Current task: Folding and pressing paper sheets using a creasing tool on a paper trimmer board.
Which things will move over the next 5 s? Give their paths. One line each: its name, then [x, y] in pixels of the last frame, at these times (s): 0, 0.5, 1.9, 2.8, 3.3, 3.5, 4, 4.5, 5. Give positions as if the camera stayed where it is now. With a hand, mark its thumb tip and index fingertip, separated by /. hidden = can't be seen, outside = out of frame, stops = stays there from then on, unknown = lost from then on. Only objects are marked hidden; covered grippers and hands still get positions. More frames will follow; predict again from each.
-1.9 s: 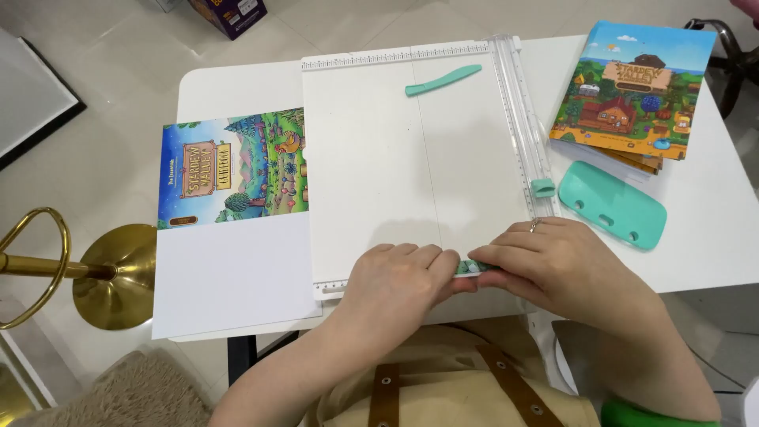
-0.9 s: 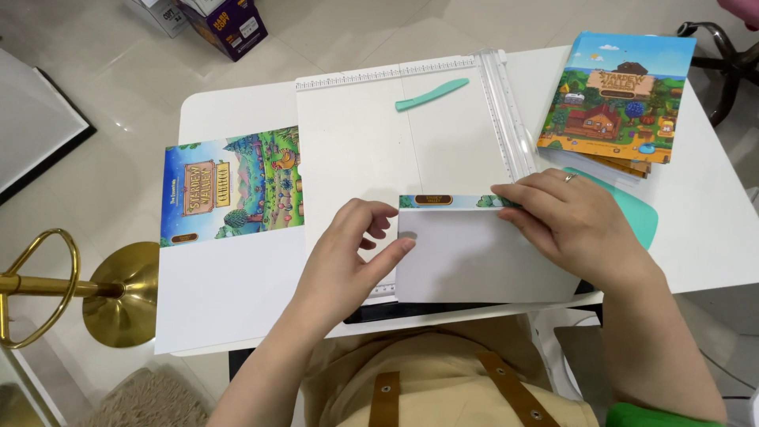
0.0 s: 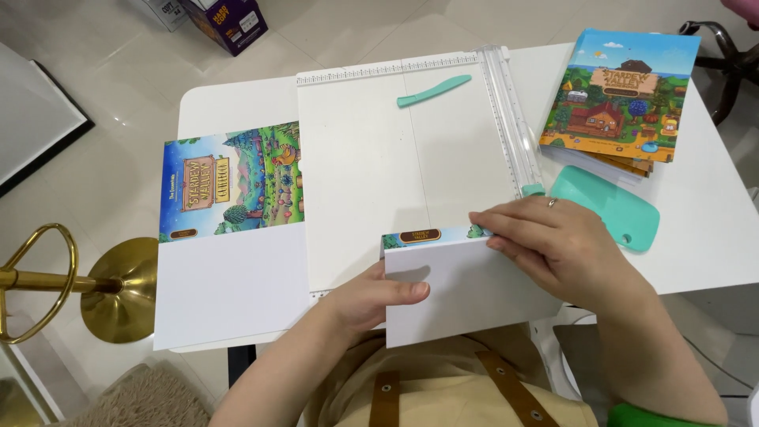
Stardew Valley guidebook cover sheet: [465, 275] [479, 274] [452, 246] [455, 269] [457, 292] [456, 292] [438, 275] [425, 267] [424, 282]
left hand: [425, 291]/[450, 257] [434, 242]/[450, 226] [446, 258]/[421, 250] [428, 248]/[429, 252] [431, 249]/[430, 244] [431, 245]/[423, 239] [381, 198]/[382, 214] [352, 189]/[356, 210] [347, 183]/[323, 226]
right hand: [497, 239]/[474, 218] [502, 242]/[481, 223] [466, 260]/[457, 243] [471, 259]/[467, 260] [467, 262]/[487, 269] [466, 253]/[494, 265] [482, 235]/[495, 244] [516, 239]/[501, 228] [538, 257]/[492, 215]

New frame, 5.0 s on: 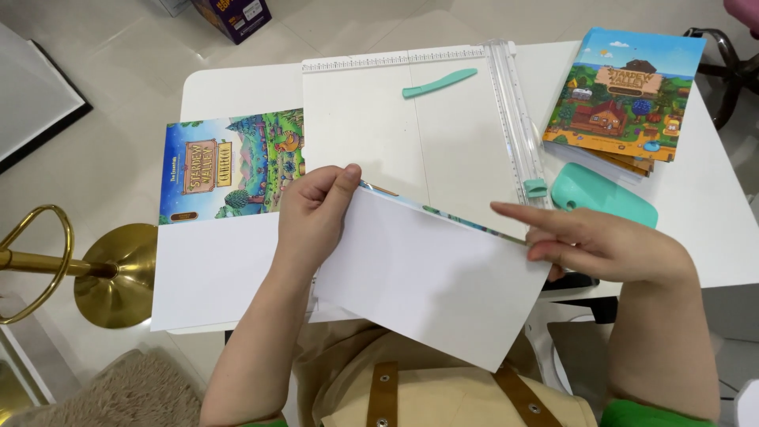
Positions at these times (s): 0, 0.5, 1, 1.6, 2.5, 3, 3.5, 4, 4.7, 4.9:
Stardew Valley guidebook cover sheet: [427, 270] [390, 207] [384, 197] [388, 190] stops
wide teal plastic scraper: [605, 197] [605, 197] [605, 197] [596, 196] [524, 241] [500, 256] [497, 242] [493, 251] [480, 216] [476, 205]
left hand: [355, 168]/[329, 210] [442, 218]/[444, 183] [446, 225]/[438, 186] [439, 226]/[440, 176] [451, 260]/[435, 176] [442, 261]/[438, 172] [442, 249]/[438, 172] [441, 259]/[438, 172] [440, 261]/[425, 151] [442, 262]/[417, 152]
right hand: [540, 251]/[496, 207] [467, 229]/[457, 197] [456, 238]/[449, 211] [583, 221]/[618, 187] [524, 269]/[498, 247] [508, 279]/[465, 260] [502, 264]/[464, 241] [496, 271]/[457, 252] [476, 233]/[448, 212] [473, 221]/[445, 201]

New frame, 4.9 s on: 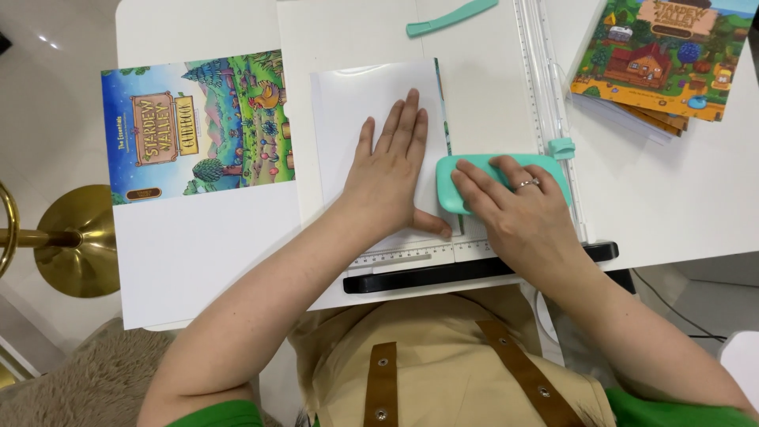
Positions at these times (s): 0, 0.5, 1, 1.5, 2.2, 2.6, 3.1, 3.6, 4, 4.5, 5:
Stardew Valley guidebook cover sheet: [387, 152] [386, 153] [388, 158] [393, 152] [392, 153] [396, 158] [477, 147] [503, 126] [528, 131] [521, 167] [505, 191]
wide teal plastic scraper: [503, 184] [492, 140] [490, 94] [689, 112] [654, 204] outside stops
left hand: [448, 238]/[421, 110] [450, 237]/[419, 107] [457, 240]/[427, 116] [454, 234]/[445, 109] [402, 190]/[348, 122] [414, 197]/[358, 133] [456, 222]/[425, 126] [409, 196]/[422, 145] [424, 177]/[418, 157] [431, 173]/[426, 135] [368, 143]/[385, 159]
right hand: [490, 197]/[458, 174] [480, 156]/[449, 126] [471, 105]/[442, 72] [663, 117]/[688, 41] [623, 172]/[651, 131] [443, 228]/[452, 176] [472, 243]/[530, 140] [541, 164]/[561, 98] [549, 171]/[567, 144] [560, 186]/[568, 144] [550, 211]/[553, 176]

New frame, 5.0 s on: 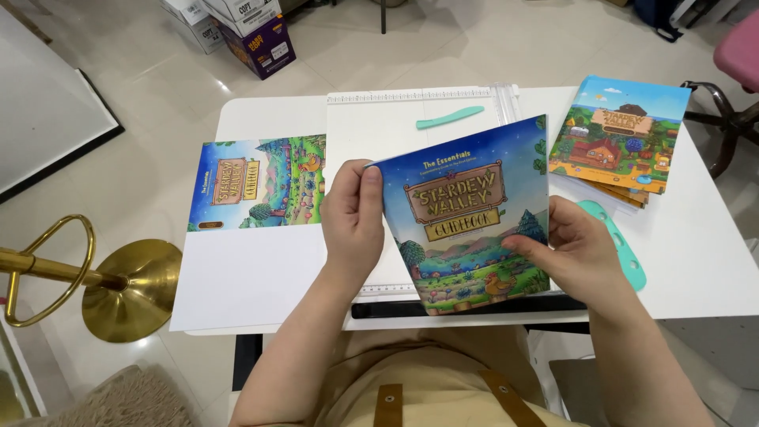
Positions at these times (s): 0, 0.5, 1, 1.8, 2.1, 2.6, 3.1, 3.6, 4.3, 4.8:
Stardew Valley guidebook cover sheet: [468, 216] [473, 199] [461, 194] [431, 209] [435, 212] [419, 197] [350, 202] [496, 179] [490, 173] [483, 164]
left hand: [371, 171]/[383, 186] [403, 191]/[415, 208] [387, 193]/[400, 189] [396, 195]/[390, 184] [379, 188]/[390, 176] [355, 180]/[378, 160] [342, 188]/[374, 181] [406, 231]/[412, 219] [396, 232]/[418, 228] [408, 231]/[404, 228]
right hand: [510, 240]/[512, 215] [520, 212]/[556, 155] [501, 234]/[547, 175] [414, 287]/[413, 201] [498, 258]/[468, 206] [482, 199]/[511, 145] [448, 214]/[468, 168] [527, 209]/[579, 167] [575, 219]/[571, 176] [539, 215]/[546, 186]

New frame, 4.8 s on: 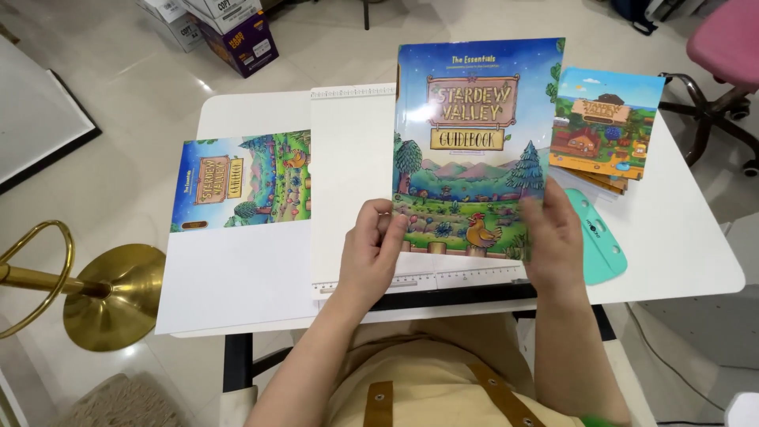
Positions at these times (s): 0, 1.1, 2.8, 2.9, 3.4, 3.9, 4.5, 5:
Stardew Valley guidebook cover sheet: [474, 148] [486, 137] [604, 181] [583, 176] stops
Stardew Valley guidebook cover sheet: [241, 227] [241, 227] [241, 219] [238, 222] [233, 217] [240, 223] [166, 204] [313, 151]
slim teal creasing tool: [427, 107] [427, 107] [427, 107] [427, 107] [427, 107] [436, 121] [441, 121] [467, 167]
left hand: [400, 219]/[397, 217] [412, 232]/[393, 208] [221, 229]/[178, 228] [215, 226]/[166, 217] [146, 214]/[127, 211] [186, 226]/[157, 226] [80, 222]/[54, 212] [274, 202]/[256, 177]
right hand: [530, 199]/[535, 171] [515, 236]/[526, 173] [645, 182]/[648, 175] [603, 180]/[609, 163] [459, 135]/[445, 112] [447, 124]/[442, 118] [460, 125]/[454, 128] [441, 194]/[442, 143]

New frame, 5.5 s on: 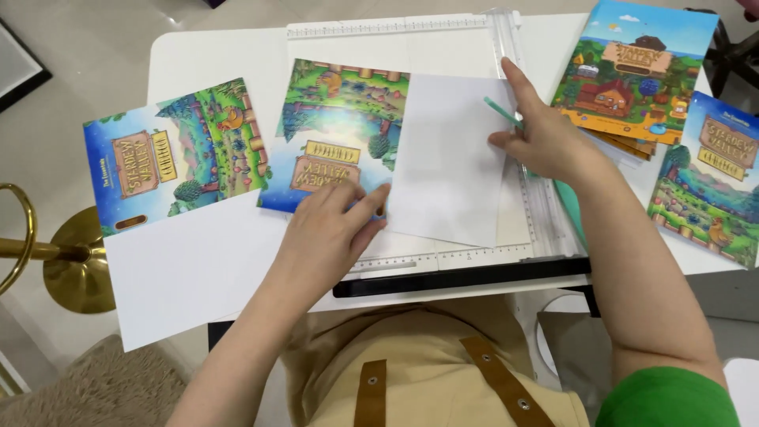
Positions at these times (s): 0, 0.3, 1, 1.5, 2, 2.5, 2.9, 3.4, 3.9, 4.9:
slim teal creasing tool: [508, 116] [535, 111] [506, 188] [512, 186] [513, 184] [537, 138] [538, 138] [528, 148] [537, 170] [477, 225]
clear trimmer rail with teal slider: [530, 136] [530, 136] [530, 136] [530, 136] [530, 136] [523, 141] [519, 141] [521, 144] [509, 137] [509, 137]
left hand: [384, 222]/[388, 189] [412, 227]/[416, 167] [402, 235]/[404, 175] [405, 227]/[407, 171] [408, 229]/[406, 168] [407, 225]/[408, 167] [406, 225]/[407, 170] [405, 226]/[407, 169] [408, 227]/[402, 162] [404, 224]/[400, 162]
right hand: [496, 141]/[506, 61] [505, 125]/[529, 85] [486, 224]/[490, 165] [498, 223]/[499, 166] [498, 222]/[504, 156] [513, 164]/[537, 114] [506, 165]/[528, 110] [507, 170]/[532, 122] [557, 160]/[522, 150] [449, 225]/[443, 218]

